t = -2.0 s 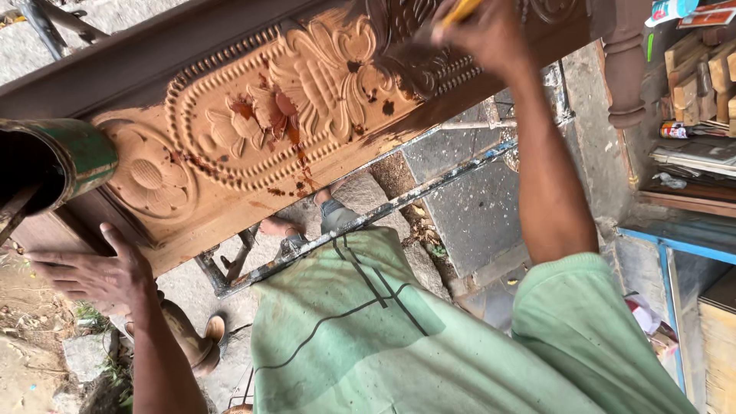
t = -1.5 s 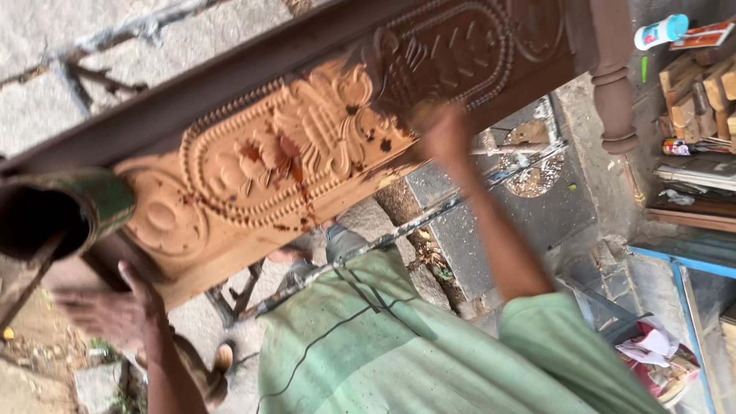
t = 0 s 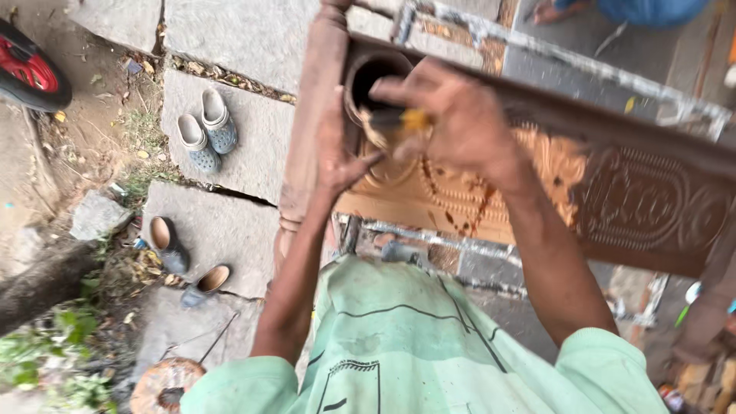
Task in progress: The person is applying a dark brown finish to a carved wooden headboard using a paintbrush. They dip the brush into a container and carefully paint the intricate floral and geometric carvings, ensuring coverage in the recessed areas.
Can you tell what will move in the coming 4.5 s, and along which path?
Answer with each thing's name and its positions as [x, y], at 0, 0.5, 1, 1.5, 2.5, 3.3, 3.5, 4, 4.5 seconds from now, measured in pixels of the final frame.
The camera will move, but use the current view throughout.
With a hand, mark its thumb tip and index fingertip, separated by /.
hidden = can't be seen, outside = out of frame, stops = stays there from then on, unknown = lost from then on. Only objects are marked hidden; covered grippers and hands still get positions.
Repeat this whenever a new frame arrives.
yellow-handled paintbrush: [403, 120] [419, 157] [412, 168] [430, 165] [583, 126] [401, 144] [424, 142] [501, 191] [566, 283]
flat wooden stirring stick: [374, 132] [374, 132] [374, 132] [374, 132] [374, 132] [377, 150] [379, 144] [368, 146] [366, 146]
left hand: [385, 157]/[341, 91] [403, 169]/[349, 119] [401, 173]/[356, 122] [419, 176]/[378, 125] [422, 221]/[381, 149] [388, 150]/[381, 128] [392, 143]/[383, 116] [385, 144]/[368, 113] [346, 178]/[312, 134]
right hand: [392, 146]/[386, 95] [435, 151]/[426, 144] [427, 175]/[427, 160] [442, 176]/[438, 155] [603, 103]/[585, 102] [392, 147]/[392, 141] [411, 138]/[411, 135] [515, 197]/[517, 197] [564, 281]/[572, 284]

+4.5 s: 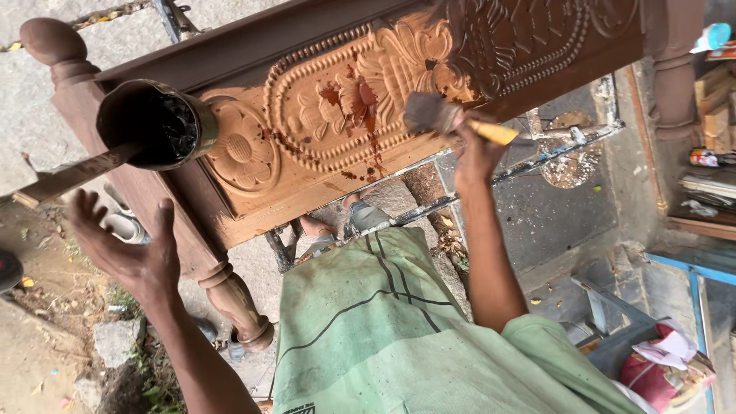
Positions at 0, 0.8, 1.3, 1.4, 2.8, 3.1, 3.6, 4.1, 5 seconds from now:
yellow-handled paintbrush: [462, 122] [436, 92] [461, 60] [433, 82] [436, 172] [483, 128] [466, 141] [454, 96] [506, 111]
left hand: [168, 208]/[82, 199] [204, 235]/[139, 260] [198, 242]/[143, 262] [198, 246]/[144, 268] [198, 249]/[142, 273] [193, 247]/[137, 272] [194, 244]/[137, 264] [195, 242]/[141, 267] [192, 249]/[137, 271]
right hand: [458, 122]/[468, 118] [427, 101]/[427, 92] [442, 65]/[443, 56] [430, 92]/[422, 83] [424, 177]/[418, 175] [468, 135]/[466, 132] [461, 136]/[456, 134] [448, 106]/[446, 102] [493, 109]/[499, 102]

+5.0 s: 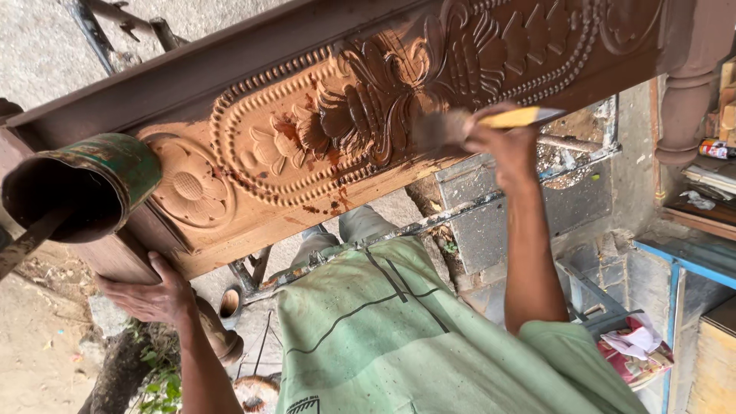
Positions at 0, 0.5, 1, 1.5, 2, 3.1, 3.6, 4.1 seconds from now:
yellow-handled paintbrush: [483, 122] [449, 124] [403, 121] [458, 161] [432, 95] [478, 142] [487, 98] [404, 134]
left hand: [155, 258]/[100, 281] [148, 258]/[92, 285] [151, 249]/[93, 275] [151, 236]/[99, 265] [152, 230]/[98, 258] [153, 230]/[97, 254] [145, 229]/[88, 261] [142, 229]/[83, 256]
right hand: [468, 118]/[476, 111] [443, 128]/[442, 125] [413, 123]/[405, 113] [445, 161]/[447, 142] [425, 104]/[423, 96] [473, 135]/[473, 127] [483, 101]/[482, 98] [384, 149]/[385, 147]

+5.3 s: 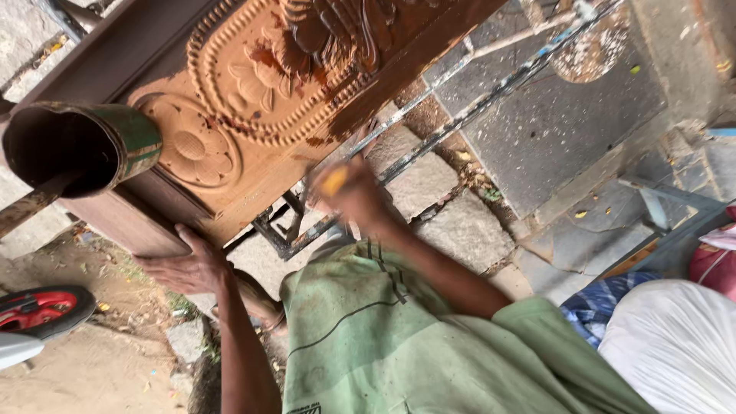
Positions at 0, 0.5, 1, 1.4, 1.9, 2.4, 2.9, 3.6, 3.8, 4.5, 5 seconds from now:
yellow-handled paintbrush: [329, 182] [317, 197] [561, 1] [401, 144] [398, 146] outside [467, 63] [313, 199] [438, 83] [456, 66] [503, 30]
left hand: [175, 222]/[129, 260] [179, 218]/[134, 255] [177, 226]/[134, 261] [175, 225]/[132, 263] [177, 225]/[134, 265] [181, 228]/[138, 266] [179, 234]/[138, 275] [183, 243]/[138, 279] [186, 247]/[142, 283] [184, 248]/[142, 284] [180, 245]/[141, 285]
right hand: [337, 161]/[341, 162] [306, 217]/[315, 196] outside [397, 143]/[402, 133] [397, 129]/[399, 135] [548, 11]/outside [461, 65]/[451, 63] [330, 184]/[329, 183] [419, 98]/[417, 89] [453, 80]/[463, 73] [492, 41]/[503, 30]

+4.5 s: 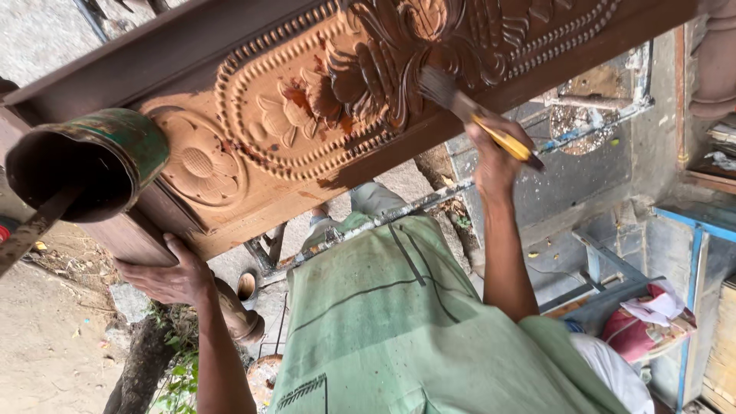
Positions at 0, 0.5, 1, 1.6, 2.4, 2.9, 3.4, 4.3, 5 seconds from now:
yellow-handled paintbrush: [481, 120] [531, 98] [514, 115] [475, 135] [394, 169] [437, 120] [477, 112] outside [495, 16]
left hand: [167, 232]/[113, 261] [164, 229]/[111, 262] [166, 232]/[110, 264] [166, 232]/[111, 265] [170, 237]/[116, 267] [169, 237]/[114, 267] [172, 243]/[119, 269] [180, 247]/[131, 271] [181, 250]/[132, 273]
right hand: [475, 131]/[486, 128] [519, 105]/[531, 98] [503, 115]/[507, 108] [472, 137]/[476, 126] [398, 162]/[397, 155] [437, 116]/[438, 109] [464, 109]/[466, 99] outside [471, 17]/[471, 9]

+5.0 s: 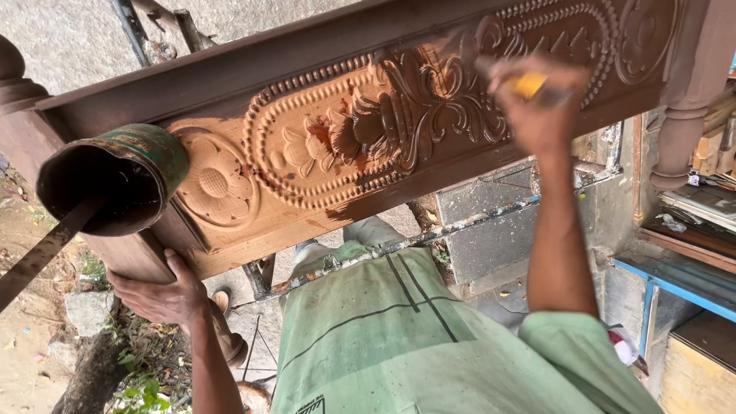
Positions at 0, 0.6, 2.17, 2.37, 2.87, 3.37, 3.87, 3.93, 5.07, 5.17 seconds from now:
yellow-handled paintbrush: [515, 78] [477, 19] hidden [508, 5] [433, 33] [471, 24] [437, 25] [439, 17] [472, 47] [430, 58]
right hand: [494, 75]/[496, 69] [472, 29]/[480, 9] unknown

